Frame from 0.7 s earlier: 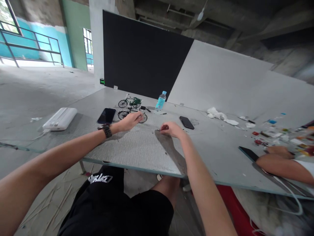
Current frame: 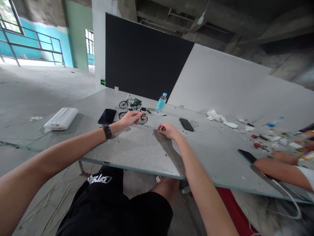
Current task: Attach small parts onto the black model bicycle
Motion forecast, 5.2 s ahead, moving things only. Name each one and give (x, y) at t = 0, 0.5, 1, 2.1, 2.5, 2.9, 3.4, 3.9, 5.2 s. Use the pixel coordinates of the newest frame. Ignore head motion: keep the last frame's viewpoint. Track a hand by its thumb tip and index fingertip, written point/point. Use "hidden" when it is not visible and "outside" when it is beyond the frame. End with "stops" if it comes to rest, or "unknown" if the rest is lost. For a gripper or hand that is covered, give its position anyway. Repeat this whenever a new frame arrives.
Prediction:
small silver handlebar part: (142, 115) (142, 114) (144, 116) (145, 119) (145, 121) (145, 122) (146, 122) (147, 121) (151, 122)
left hand: (143, 113)/(145, 118) (142, 112)/(145, 116) (143, 113)/(145, 118) (145, 117)/(145, 121) (146, 117)/(145, 121) (147, 117)/(146, 123) (146, 119)/(146, 124) (147, 120)/(147, 120) (137, 115)/(137, 111)
right hand: (158, 132)/(158, 132) (153, 131)/(152, 131) (156, 129)/(156, 130) (147, 123)/(146, 121) (148, 123)/(147, 121) (149, 125)/(146, 123) (147, 127)/(148, 124) (148, 124)/(146, 121) (150, 122)/(153, 119)

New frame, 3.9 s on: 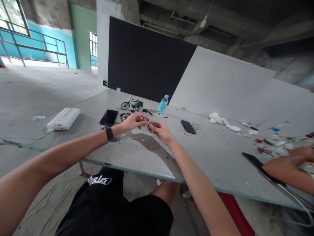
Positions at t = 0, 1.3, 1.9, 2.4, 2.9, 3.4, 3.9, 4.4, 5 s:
small silver handlebar part: (148, 123) (152, 123) (151, 121) (151, 122) (143, 108) (141, 111) (143, 110) (140, 111) (141, 111)
left hand: (149, 122)/(149, 122) (139, 117)/(138, 112) (138, 118)/(137, 112) (137, 118)/(137, 114) (137, 118)/(138, 115) (135, 118)/(139, 113) (129, 96)/(131, 100) (138, 117)/(137, 112) (136, 117)/(136, 115)
right hand: (150, 125)/(148, 123) (151, 123)/(154, 121) (154, 120)/(150, 120) (151, 122)/(151, 122) (142, 107)/(142, 108) (142, 112)/(139, 109) stops

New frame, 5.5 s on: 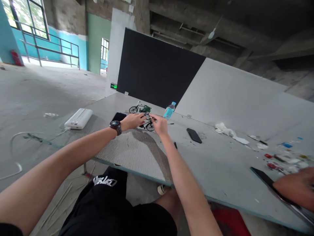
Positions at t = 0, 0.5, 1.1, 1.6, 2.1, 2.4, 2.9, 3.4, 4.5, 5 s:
right hand: (151, 117)/(148, 115) (149, 117)/(149, 116) (150, 118)/(149, 117) (149, 119)/(149, 117) (150, 119)/(149, 117) (149, 120)/(149, 117) (149, 119)/(149, 116) (149, 120)/(149, 117) (149, 121)/(148, 122) (161, 123)/(161, 119)

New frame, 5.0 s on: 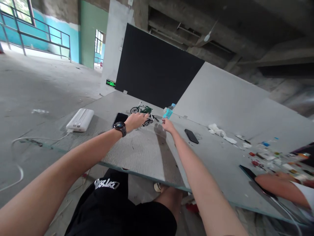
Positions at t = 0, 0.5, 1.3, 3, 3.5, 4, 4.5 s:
black model bicycle: (148, 121) (145, 119) (143, 120) (141, 122) stops
small black bicycle rack part: (153, 118) (152, 118) (153, 120) (144, 121) stops
left hand: (145, 119)/(146, 116) (143, 118)/(144, 116) (139, 123)/(138, 119) (141, 126)/(142, 121) stops
right hand: (162, 125)/(161, 120) (150, 118)/(150, 117) (152, 122)/(152, 119) (144, 124)/(141, 116) stops

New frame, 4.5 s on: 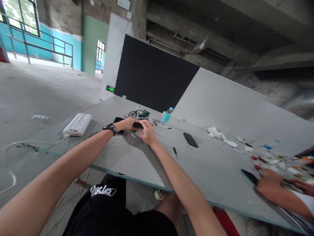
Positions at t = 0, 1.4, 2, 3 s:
black model bicycle: (137, 125) (139, 126) (143, 124) (144, 124)
left hand: (138, 129)/(139, 125) (141, 123)/(136, 126) stops
right hand: (141, 129)/(136, 121) (146, 127)/(141, 122) (162, 124)/(160, 120) (145, 145)/(144, 143)

